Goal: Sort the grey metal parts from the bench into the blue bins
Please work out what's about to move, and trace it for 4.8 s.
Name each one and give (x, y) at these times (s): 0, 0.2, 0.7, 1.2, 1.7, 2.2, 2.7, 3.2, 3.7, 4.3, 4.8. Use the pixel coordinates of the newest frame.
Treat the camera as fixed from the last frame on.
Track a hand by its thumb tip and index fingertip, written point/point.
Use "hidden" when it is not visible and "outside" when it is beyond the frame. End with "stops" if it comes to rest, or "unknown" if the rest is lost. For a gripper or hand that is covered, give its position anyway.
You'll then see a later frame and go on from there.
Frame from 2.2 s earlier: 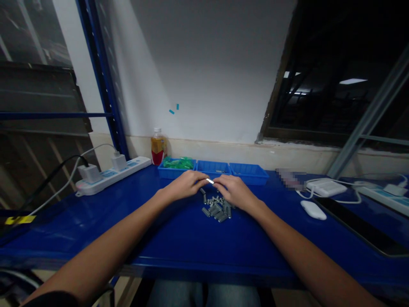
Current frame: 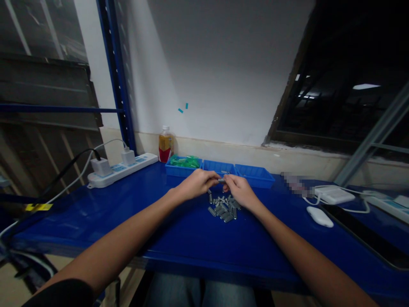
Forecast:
right hand: (223, 177)/(222, 185) (222, 181)/(222, 176) (222, 179)/(221, 185) (224, 176)/(227, 189) (223, 179)/(222, 181) (226, 176)/(228, 189) (226, 174)/(227, 188) (224, 181)/(222, 179) (225, 177)/(227, 189) (224, 178)/(223, 180) (223, 181)/(221, 179)

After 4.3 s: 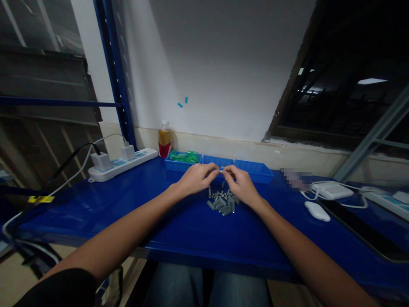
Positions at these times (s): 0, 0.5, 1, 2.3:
grey metal cylinder: (222, 171) (221, 173) (233, 166) hidden
left hand: (219, 173)/(218, 174) (219, 172)/(218, 174) (205, 184)/(213, 184) (213, 179)/(213, 178)
right hand: (223, 173)/(222, 175) (222, 176)/(220, 174) (235, 168)/(236, 169) (216, 184)/(216, 182)

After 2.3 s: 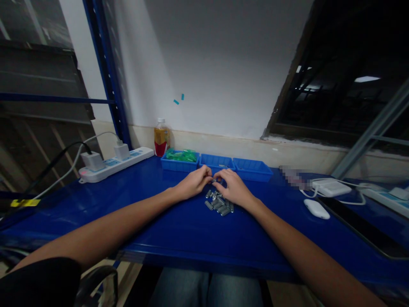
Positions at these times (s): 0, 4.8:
grey metal cylinder: (213, 178) (227, 167)
right hand: (214, 184)/(214, 181) (225, 170)/(229, 177)

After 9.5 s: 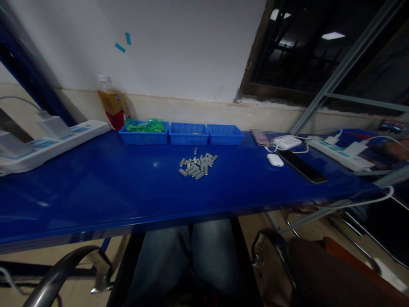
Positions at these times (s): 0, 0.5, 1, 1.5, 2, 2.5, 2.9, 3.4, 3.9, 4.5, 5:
grey metal cylinder: hidden hidden (211, 132) (187, 138) (182, 142) (183, 143) (204, 128) (202, 130) hidden hidden hidden
grey metal cylinder: (183, 162) (183, 162) (183, 162) (183, 162) (183, 162) (183, 162) (180, 157) (180, 152) (179, 142) (182, 138) (184, 135)

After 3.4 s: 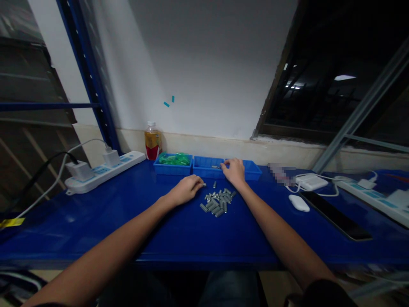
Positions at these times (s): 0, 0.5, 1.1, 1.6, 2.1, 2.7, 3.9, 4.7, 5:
grey metal cylinder: (203, 185) (204, 177) (207, 173) (210, 171) (208, 170) (219, 164) hidden hidden hidden
grey metal cylinder: hidden hidden hidden hidden hidden hidden (204, 180) (203, 174) (209, 172)
left hand: (203, 185)/(204, 186) (202, 174)/(201, 168) outside outside (209, 174)/(210, 170) (210, 185)/(208, 186) (206, 179)/(199, 186) (204, 173)/(204, 177) (209, 182)/(208, 188)
right hand: (222, 164)/(224, 165) (205, 180)/(206, 179) (208, 172)/(213, 180) (212, 169)/(216, 179) (213, 165)/(212, 179) (221, 164)/(221, 168) (204, 184)/(201, 179) (205, 177)/(204, 172) (210, 172)/(209, 174)

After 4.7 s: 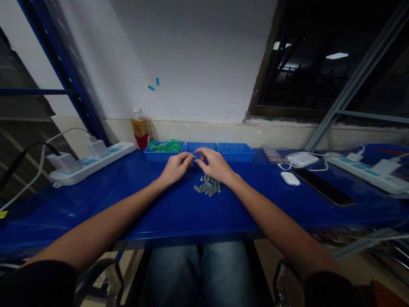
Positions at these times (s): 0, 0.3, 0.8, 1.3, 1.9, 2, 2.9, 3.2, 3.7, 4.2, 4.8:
grey metal cylinder: hidden hidden hidden (195, 161) (198, 162) (199, 162) (197, 160) (196, 160) (210, 150) hidden hidden
left hand: (194, 157)/(195, 161) (200, 165)/(200, 172) (199, 170)/(200, 170) (196, 160)/(194, 153) (198, 164)/(198, 158) (199, 167)/(198, 164) (198, 166)/(197, 162) (195, 162)/(194, 167) (200, 176)/(205, 173) (201, 177)/(202, 176) (198, 164)/(194, 157)
right hand: (196, 161)/(194, 155) (201, 156)/(201, 157) (226, 150)/(227, 153) (199, 163)/(198, 161) (201, 161)/(202, 165) (201, 161)/(202, 166) (199, 160)/(199, 163) (197, 162)/(196, 161) (212, 150)/(212, 154) (224, 148)/(226, 151) (201, 166)/(196, 162)

